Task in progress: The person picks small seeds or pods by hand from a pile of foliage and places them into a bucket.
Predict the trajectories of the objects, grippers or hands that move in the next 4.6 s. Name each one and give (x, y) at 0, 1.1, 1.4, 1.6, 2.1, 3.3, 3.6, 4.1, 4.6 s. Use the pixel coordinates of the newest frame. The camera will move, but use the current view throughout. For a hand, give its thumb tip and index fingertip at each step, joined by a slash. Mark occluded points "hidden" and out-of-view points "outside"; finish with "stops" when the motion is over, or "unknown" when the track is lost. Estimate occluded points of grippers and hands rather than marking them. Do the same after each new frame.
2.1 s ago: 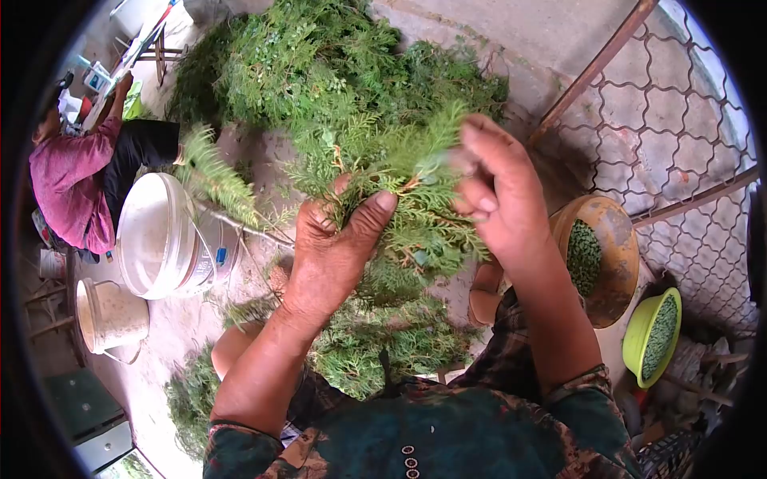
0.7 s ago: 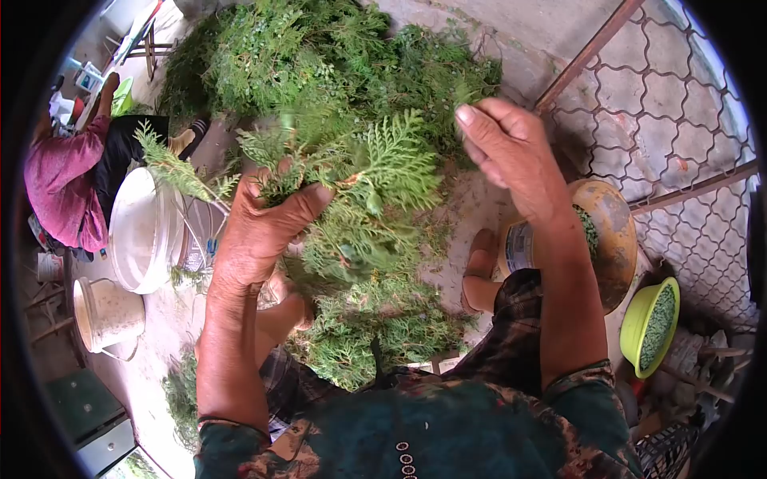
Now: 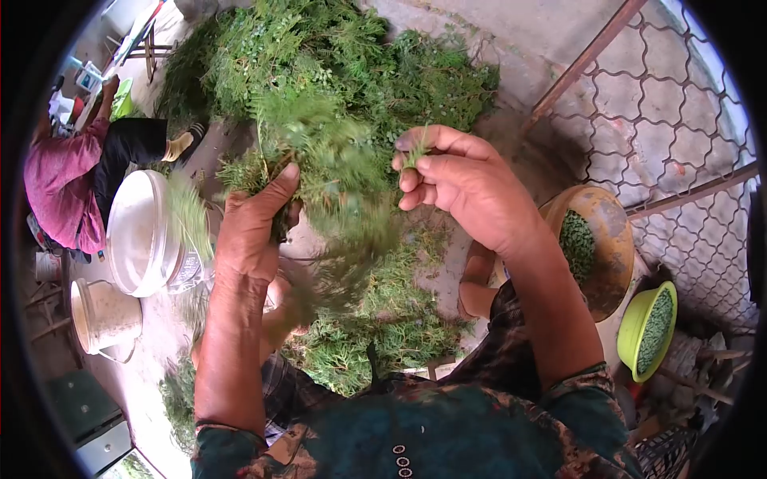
green cypress branch: (318, 192) (332, 180) (340, 183) (342, 183) (333, 190) (351, 203) (353, 199) (343, 200) (338, 204)
handful of green cypress pods: (410, 162) (404, 167) (402, 168) (398, 167) (388, 162) (444, 171) (459, 174) (418, 191) (525, 124)
left hand: (293, 167)/(290, 171) (343, 173)/(341, 171) (350, 177)/(349, 171) (344, 184)/(343, 178) (368, 194)/(361, 176) (349, 205)/(342, 206) (346, 205)/(339, 195) (345, 211)/(342, 195) (320, 226)/(334, 197)
right hand: (426, 152)/(404, 142) (400, 146)/(404, 143) (380, 173)/(387, 152) (480, 95)/(474, 115) (362, 161)/(374, 136) (389, 168)/(392, 156) (449, 126)/(437, 131) (382, 205)/(373, 177) (512, 92)/(498, 85)

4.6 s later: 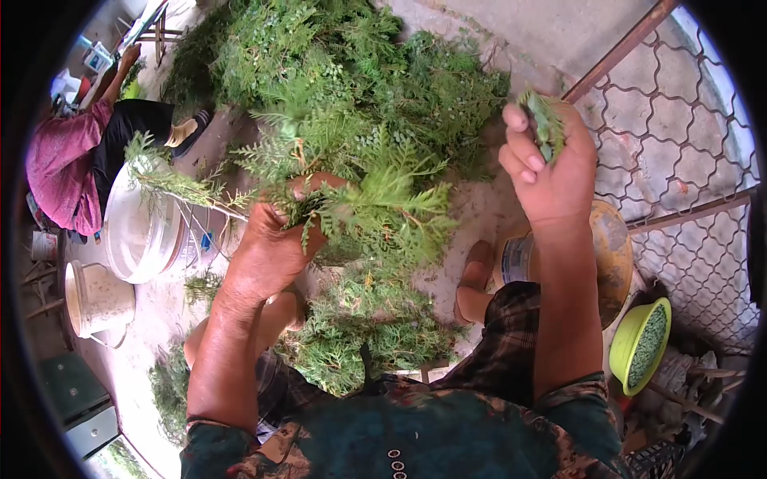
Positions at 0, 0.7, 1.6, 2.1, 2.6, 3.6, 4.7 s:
green cypress branch: (348, 201) (358, 211) (312, 202) (348, 184) (355, 189) (363, 182) (361, 193)
handful of green cypress pods: (543, 134) hidden (481, 138) hidden hidden hidden (410, 157)
left hand: (328, 223)/(344, 194) (361, 228)/(348, 201) (288, 157)/(290, 155) (382, 168)/(376, 148) (371, 185)/(368, 174) (365, 177)/(360, 160) (340, 173)/(348, 178)
right hand: (532, 102)/(519, 93) (396, 193)/(374, 179) (476, 106)/(468, 117) (393, 137)/(384, 150) (465, 99)/(460, 108) (430, 143)/(446, 136) (395, 162)/(400, 151)

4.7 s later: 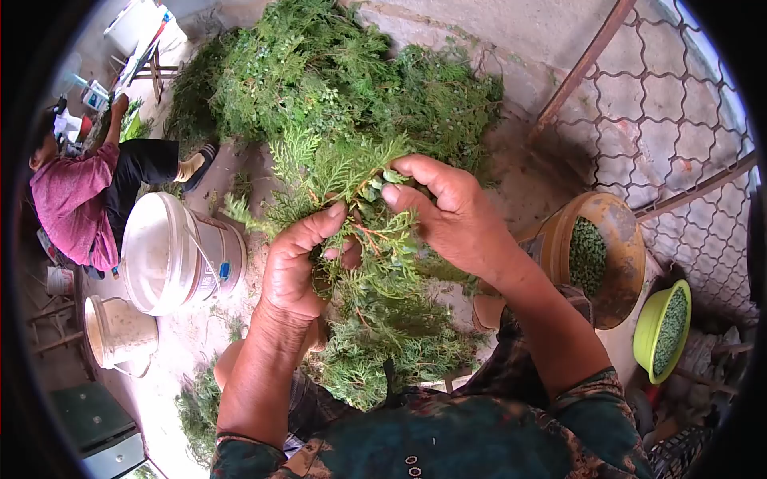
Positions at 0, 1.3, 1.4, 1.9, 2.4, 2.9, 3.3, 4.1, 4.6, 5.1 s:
green cypress branch: (360, 222) (381, 242) (370, 232) (375, 245) (365, 236) (365, 241) (333, 236) (346, 239) (345, 219) (332, 210)
handful of green cypress pods: (401, 183) hidden hidden hidden hidden hidden (445, 168) (404, 250) (407, 223) (410, 197)
left hand: (338, 206)/(347, 208) (348, 204)/(351, 208) (351, 207)/(360, 211) (357, 215)/(371, 215) (345, 198)/(365, 201) (348, 213)/(363, 216) (302, 203)/(311, 225) (326, 207)/(337, 211) (358, 205)/(345, 190) (356, 218)/(335, 187)
right hand: (387, 190)/(392, 177) (536, 161)/(525, 156) (460, 192)/(453, 174) (387, 223)/(385, 208) (375, 231)/(389, 174) (379, 224)/(384, 207) (457, 138)/(438, 155) (391, 204)/(367, 247) (395, 202)/(381, 209) (383, 201)/(383, 214)

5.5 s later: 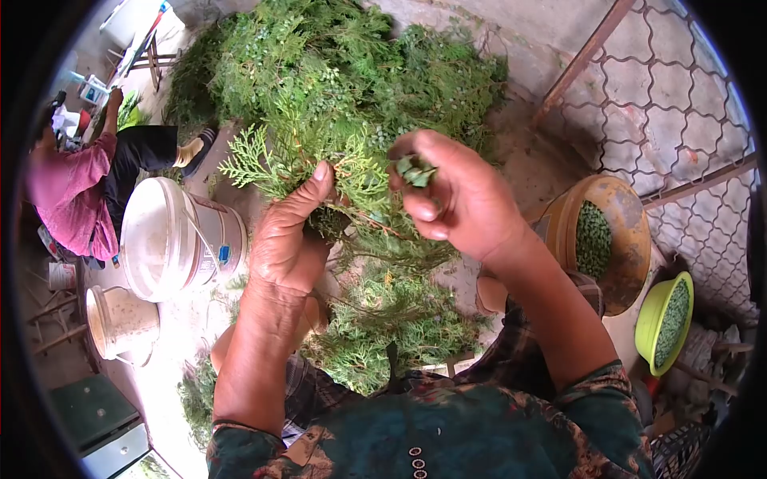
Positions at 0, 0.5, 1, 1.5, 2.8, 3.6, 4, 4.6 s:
green cypress branch: (336, 186) (345, 190) (355, 197) (365, 202) (355, 189) (378, 235) (355, 197) (360, 190)
handful of green cypress pods: hidden hidden hidden hidden (417, 196) (441, 224) (437, 172) (422, 185)
left hand: (316, 172)/(327, 167) (325, 169)/(325, 161) (324, 166)/(333, 169) (355, 174)/(370, 176) (389, 191)/(380, 177) (359, 204)/(384, 197) (351, 179)/(353, 173) (373, 179)/(375, 170)
right hand: (428, 138)/(405, 150) (436, 133)/(430, 133) (614, 181)/(619, 166) (403, 185)/(396, 167) (419, 169)/(407, 191) (435, 206)/(426, 223) (454, 128)/(413, 162) (420, 157)/(403, 177)

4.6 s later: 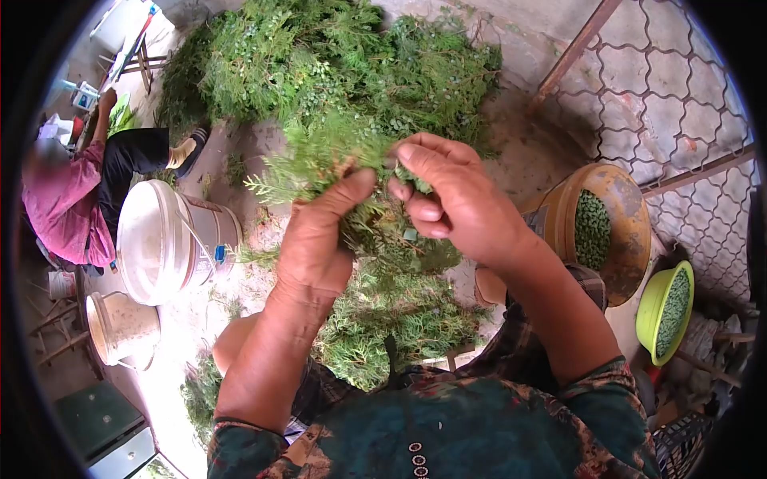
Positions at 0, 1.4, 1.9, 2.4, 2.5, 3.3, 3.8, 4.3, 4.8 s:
green cypress branch: (348, 186) (351, 191) (345, 193) (342, 188) (338, 185) (362, 209) (366, 211) (369, 197) (362, 187)
handful of green cypress pods: (412, 178) (403, 190) (399, 186) (399, 199) (409, 186) hidden hidden hidden hidden
left hand: (361, 174)/(363, 164) (360, 170)/(369, 165) (342, 161)/(362, 166) (363, 168)/(370, 172) (348, 157)/(364, 167) (329, 155)/(370, 178) (357, 160)/(380, 134) (399, 234)/(355, 130) (351, 205)/(336, 148)
right hand: (408, 149)/(392, 170) (405, 158)/(398, 169) (402, 154)/(388, 169) (393, 172)/(378, 182) (416, 162)/(398, 161) (398, 187)/(388, 182) (391, 189)/(390, 189) (414, 170)/(425, 164) (422, 134)/(421, 155)

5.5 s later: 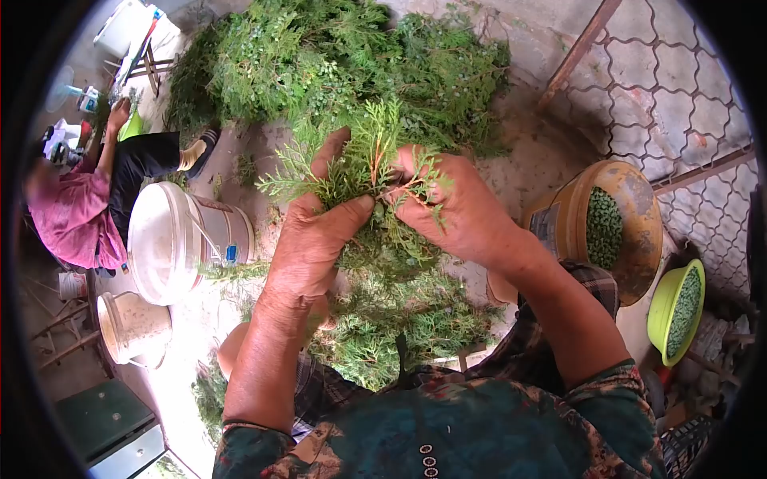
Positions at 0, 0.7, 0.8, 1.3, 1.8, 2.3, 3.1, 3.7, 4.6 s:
green cypress branch: (366, 192) (337, 176) (341, 179) (330, 183) (349, 195) (336, 238) (344, 248) (355, 247) (341, 247)
handful of green cypress pods: hidden (389, 185) (395, 181) (419, 168) (448, 152) (416, 184) (454, 211) (433, 188) (429, 213)
left hand: (375, 201)/(346, 136) (342, 170)/(332, 155) (339, 172)/(334, 158) (328, 174)/(323, 161) (346, 199)/(342, 184) (305, 205)/(351, 194) (339, 184)/(357, 238) (342, 192)/(349, 250) (330, 184)/(359, 194)
right hand: (396, 202)/(396, 183) (369, 186)/(365, 155) (365, 192)/(350, 160) (357, 170)/(348, 160) (439, 94)/(422, 125) (376, 197)/(376, 162) (436, 150)/(429, 176) (397, 174)/(397, 169) (391, 199)/(386, 184)

